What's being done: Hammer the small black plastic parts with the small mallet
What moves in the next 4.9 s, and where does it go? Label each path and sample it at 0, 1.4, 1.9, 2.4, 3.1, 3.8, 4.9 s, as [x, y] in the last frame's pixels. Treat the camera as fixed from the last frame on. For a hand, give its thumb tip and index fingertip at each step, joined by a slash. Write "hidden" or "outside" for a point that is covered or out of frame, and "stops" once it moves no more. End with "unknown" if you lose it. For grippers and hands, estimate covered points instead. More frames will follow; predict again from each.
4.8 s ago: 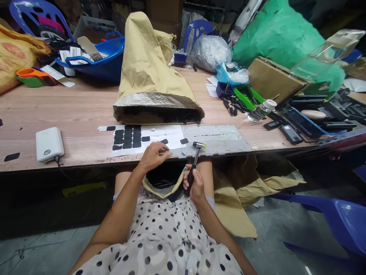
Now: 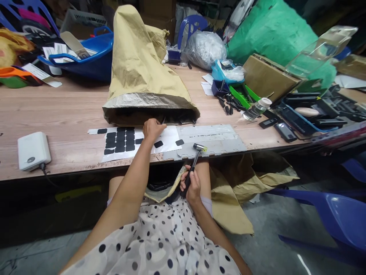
small mallet with yellow tip: [194, 165] [181, 166] [186, 165] [192, 165] [191, 165] [190, 166] [188, 165]
slim black plastic part: [162, 122] [171, 150] [172, 149] [172, 151] hidden hidden hidden
left hand: [163, 127]/[160, 128] [170, 152]/[172, 149] [170, 153]/[172, 150] [172, 153]/[171, 151] [168, 145]/[168, 144] [169, 122]/[165, 121] [169, 152]/[171, 149]
right hand: [190, 170]/[186, 167] [179, 178]/[178, 168] unknown

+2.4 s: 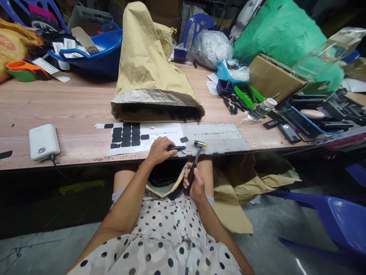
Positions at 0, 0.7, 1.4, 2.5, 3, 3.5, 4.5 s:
small mallet with yellow tip: [195, 163] [194, 163] [193, 164] [190, 162] [181, 165] [187, 162] [197, 161]
left hand: [175, 150]/[174, 148] [172, 142]/[171, 141] [173, 120]/[168, 119] [172, 150]/[174, 147] [172, 149]/[174, 147] [173, 150]/[174, 148] [165, 177]/[165, 174]
right hand: [193, 168]/[187, 165] [192, 167]/[186, 165] [192, 167]/[185, 166] [187, 171]/[183, 165] [180, 174]/[178, 166] [185, 172]/[182, 166] [195, 164]/[188, 162]

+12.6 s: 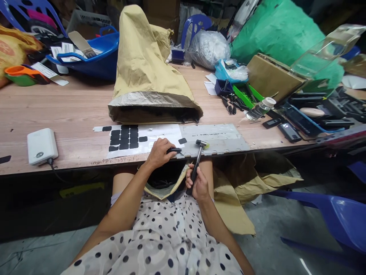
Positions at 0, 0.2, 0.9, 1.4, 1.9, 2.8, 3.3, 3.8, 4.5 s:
small mallet with yellow tip: [197, 163] [197, 162] [198, 163] [197, 163] [197, 163] [188, 164] [183, 165] [193, 162] [198, 162]
slim black plastic part: hidden hidden hidden hidden [141, 117] [174, 149] stops
left hand: [175, 152]/[175, 150] [174, 160]/[175, 158] [148, 120]/[147, 117] [142, 110]/[141, 114] [146, 118]/[144, 116] [174, 152]/[173, 149] stops

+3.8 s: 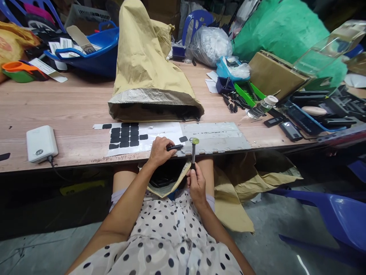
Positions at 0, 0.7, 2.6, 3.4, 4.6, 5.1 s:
small mallet with yellow tip: [193, 160] [198, 161] [198, 162] [198, 161] [186, 165] [180, 165]
slim black plastic part: hidden hidden hidden [143, 122] [173, 148] [172, 148]
left hand: [175, 150]/[174, 148] [175, 151]/[174, 149] [140, 108]/[137, 106] [144, 126]/[140, 117] [173, 150]/[173, 149] [172, 150]/[173, 149]
right hand: [190, 170]/[189, 161] [197, 166]/[191, 161] [197, 167]/[191, 163] [197, 165]/[192, 162] [186, 173]/[183, 166] [181, 175]/[179, 167]

